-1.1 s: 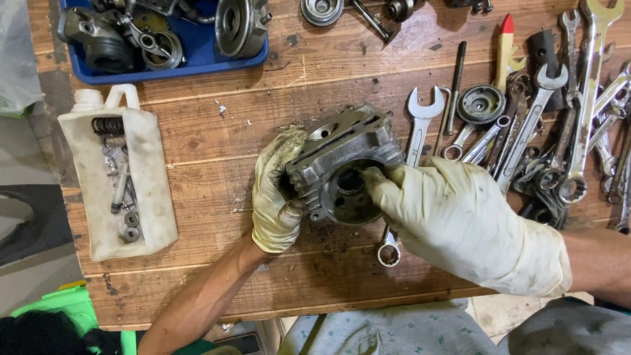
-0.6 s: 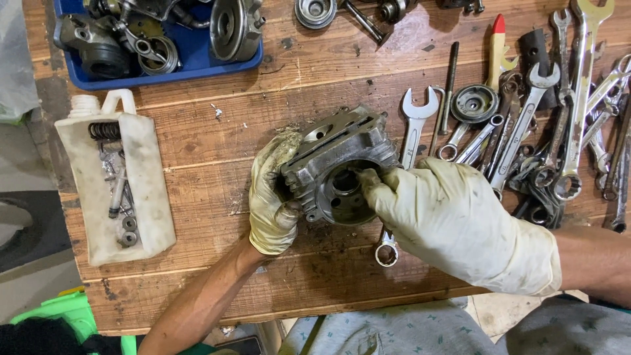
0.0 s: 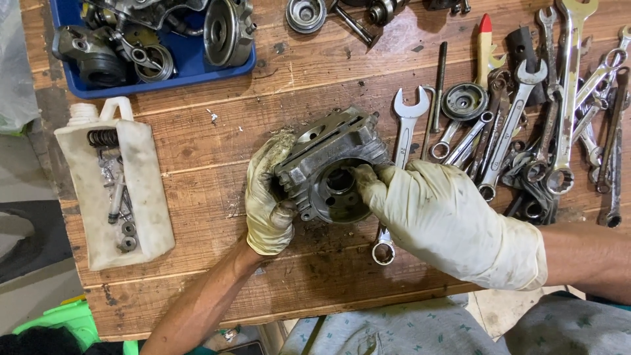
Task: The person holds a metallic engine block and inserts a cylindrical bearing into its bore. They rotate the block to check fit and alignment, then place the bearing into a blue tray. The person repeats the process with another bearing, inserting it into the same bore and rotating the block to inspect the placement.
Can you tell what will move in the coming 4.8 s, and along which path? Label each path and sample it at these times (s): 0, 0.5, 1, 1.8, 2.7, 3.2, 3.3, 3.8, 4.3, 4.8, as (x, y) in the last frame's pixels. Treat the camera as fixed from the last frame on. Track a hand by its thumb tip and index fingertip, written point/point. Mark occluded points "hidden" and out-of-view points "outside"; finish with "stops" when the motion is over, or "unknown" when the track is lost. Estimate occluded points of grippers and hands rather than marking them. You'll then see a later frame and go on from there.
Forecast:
grey metal engine block: (332, 167) (333, 168) (332, 177) (331, 174) (336, 166) (340, 168) (342, 169) (347, 175) stops
left hand: (288, 209)/(287, 147) (290, 209)/(286, 146) (290, 211)/(287, 148) (289, 212)/(288, 145) (289, 220)/(270, 141) (322, 212)/(285, 147) (327, 214)/(289, 149) (328, 224)/(286, 157) (335, 225)/(295, 166) (332, 218)/(299, 168)
right hand: (395, 180)/(363, 174) (391, 185)/(360, 171) (396, 193)/(354, 176) (157, 55)/(153, 62) (449, 220)/(451, 190) (369, 238)/(373, 203) (368, 239)/(375, 207) (427, 264)/(393, 217) (416, 272)/(420, 284) (405, 264)/(406, 259)

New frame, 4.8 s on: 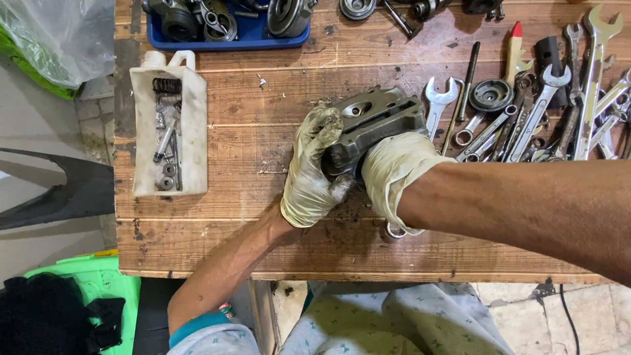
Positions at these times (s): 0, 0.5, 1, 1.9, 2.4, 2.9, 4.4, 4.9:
left hand: (356, 168)/(335, 119) (349, 167)/(325, 110) (354, 164)/(325, 109) (344, 164)/(319, 111) (352, 175)/(314, 112) (347, 158)/(320, 104) (351, 166)/(323, 104) (353, 173)/(328, 106)
right hand: (414, 233)/(416, 229) (415, 192)/(420, 184) (420, 189)/(435, 190) (420, 190)/(428, 130) (396, 184)/(429, 125) (381, 198)/(408, 140) (392, 190)/(415, 137) (392, 192)/(424, 134)

